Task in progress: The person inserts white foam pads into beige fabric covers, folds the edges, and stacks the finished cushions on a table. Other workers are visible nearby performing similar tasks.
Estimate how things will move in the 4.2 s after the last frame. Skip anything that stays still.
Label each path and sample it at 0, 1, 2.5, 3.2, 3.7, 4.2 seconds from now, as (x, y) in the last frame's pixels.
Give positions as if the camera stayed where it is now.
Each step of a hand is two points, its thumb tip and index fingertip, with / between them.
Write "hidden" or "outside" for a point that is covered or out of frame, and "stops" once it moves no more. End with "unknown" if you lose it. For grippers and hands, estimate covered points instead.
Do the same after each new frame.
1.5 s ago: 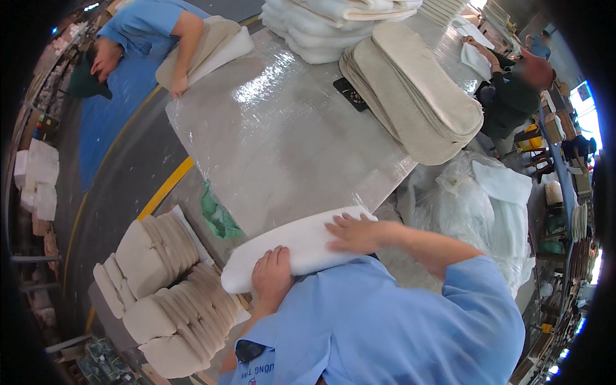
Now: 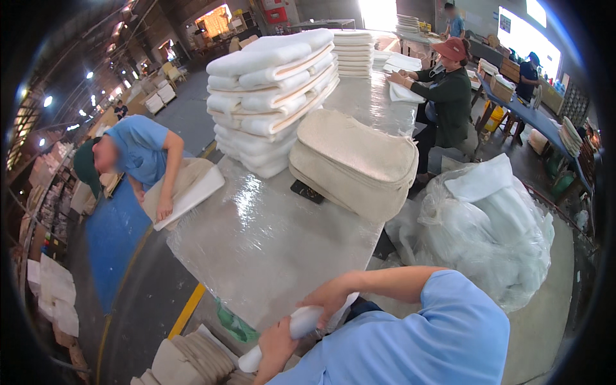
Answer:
beige fabric cover: (356, 144) (357, 147) (274, 223) (274, 257) (326, 253) (380, 284)
left hand: (304, 341)/(288, 319) (301, 339)/(296, 323) (263, 270)/(269, 259) (239, 294)/(237, 282) (269, 306)/(274, 289) (294, 335)/(298, 331)
right hand: (319, 327)/(296, 307) (336, 163)/(339, 159) (236, 191)/(235, 193) (284, 253)/(284, 252) (329, 225)/(323, 221) (326, 272)/(323, 270)

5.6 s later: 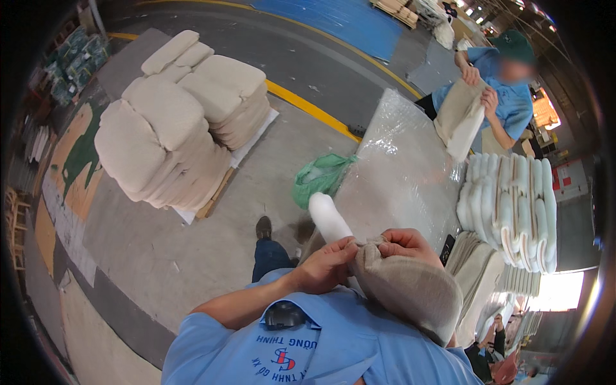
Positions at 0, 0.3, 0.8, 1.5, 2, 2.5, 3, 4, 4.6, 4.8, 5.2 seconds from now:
beige fabric cover: (409, 289) (388, 263) (361, 232) (357, 231) (356, 233) (359, 239) (346, 268) (342, 275) (383, 288) (364, 281) (383, 287)
left hand: (352, 244)/(368, 247) (331, 223)/(344, 226) (306, 195)/(311, 200) (309, 195)/(312, 204) (312, 217)/(326, 192) (310, 214)/(318, 196) (307, 221)/(322, 202) (334, 214)/(332, 215) (370, 262)/(364, 262) (370, 278)/(364, 279) (395, 288)/(387, 286)
right hand: (381, 243)/(373, 250) (354, 232)/(348, 226) (342, 187)/(328, 182) (348, 181)/(338, 180) (408, 237)/(390, 222) (399, 322)/(407, 301) (385, 340)/(386, 330) (361, 341)/(361, 339) (361, 335)/(365, 334) (360, 335)/(364, 335) (361, 331)/(368, 329)

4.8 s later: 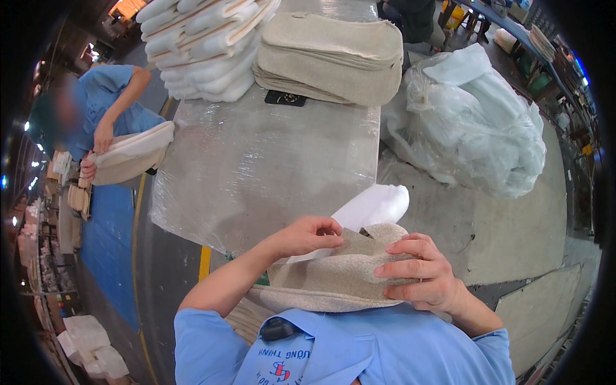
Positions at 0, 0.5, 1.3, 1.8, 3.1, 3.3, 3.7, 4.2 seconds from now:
beige fabric cover: (337, 275) (339, 261) (341, 266) (339, 267) (335, 262) (330, 258) (323, 256) (322, 256)
left hand: (336, 239)/(339, 239) (340, 223)/(340, 223) (365, 228)/(363, 236) (365, 238)/(365, 244) (378, 239)/(370, 239) (381, 235)/(371, 237) (378, 244)/(361, 239) (383, 243)/(366, 233)
right hand: (396, 293)/(394, 293) (391, 291)/(388, 289) (385, 255)/(383, 229) (382, 251)/(368, 228) (368, 257)/(375, 246) (367, 252)/(370, 246) (369, 242)/(371, 244) (369, 239)/(363, 246)

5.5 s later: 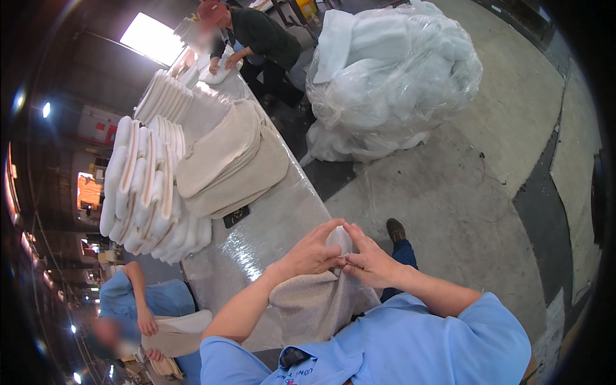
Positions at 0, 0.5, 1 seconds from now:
beige fabric cover: (316, 303) (317, 282) (311, 271)
left hand: (343, 264)/(334, 258) (341, 238)/(334, 243) (328, 225)/(331, 238)
right hand: (345, 269)/(345, 263) (343, 244)/(346, 246) (334, 233)/(337, 240)

